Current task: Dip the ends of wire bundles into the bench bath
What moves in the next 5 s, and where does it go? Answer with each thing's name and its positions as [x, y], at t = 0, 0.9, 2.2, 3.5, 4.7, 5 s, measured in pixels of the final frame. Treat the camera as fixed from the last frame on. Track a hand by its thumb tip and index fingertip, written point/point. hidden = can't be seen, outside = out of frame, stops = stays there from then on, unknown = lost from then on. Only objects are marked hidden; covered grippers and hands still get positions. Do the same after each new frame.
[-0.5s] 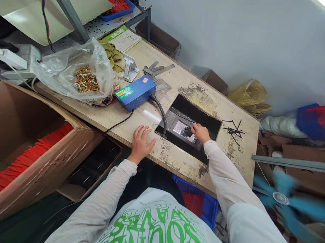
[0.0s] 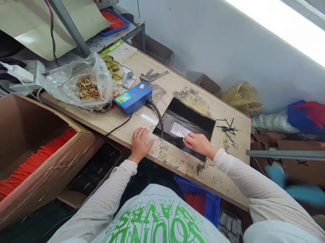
bundle of black wires: [183, 142] [162, 145] [164, 160] [157, 158] [163, 155] [159, 157]
left hand: [153, 140]/[150, 132] [171, 157]/[170, 136] [176, 173]/[174, 155] [166, 156]/[171, 148] [175, 175]/[174, 157] [171, 169]/[173, 153]
right hand: [182, 147]/[185, 148] [177, 148]/[172, 152] [157, 172]/[152, 164] [157, 174]/[150, 171] [151, 169]/[149, 163] [155, 184]/[148, 176]

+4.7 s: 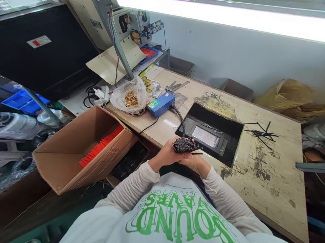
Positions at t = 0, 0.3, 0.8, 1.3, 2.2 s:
left hand: [194, 158]/[194, 145] [190, 151]/[193, 144] [196, 159]/[193, 147] [194, 161]/[194, 151] [193, 159]/[190, 143]
right hand: [174, 159]/[172, 154] [177, 166]/[172, 162] [173, 162]/[168, 148] [174, 165]/[173, 163] [172, 164]/[171, 162]

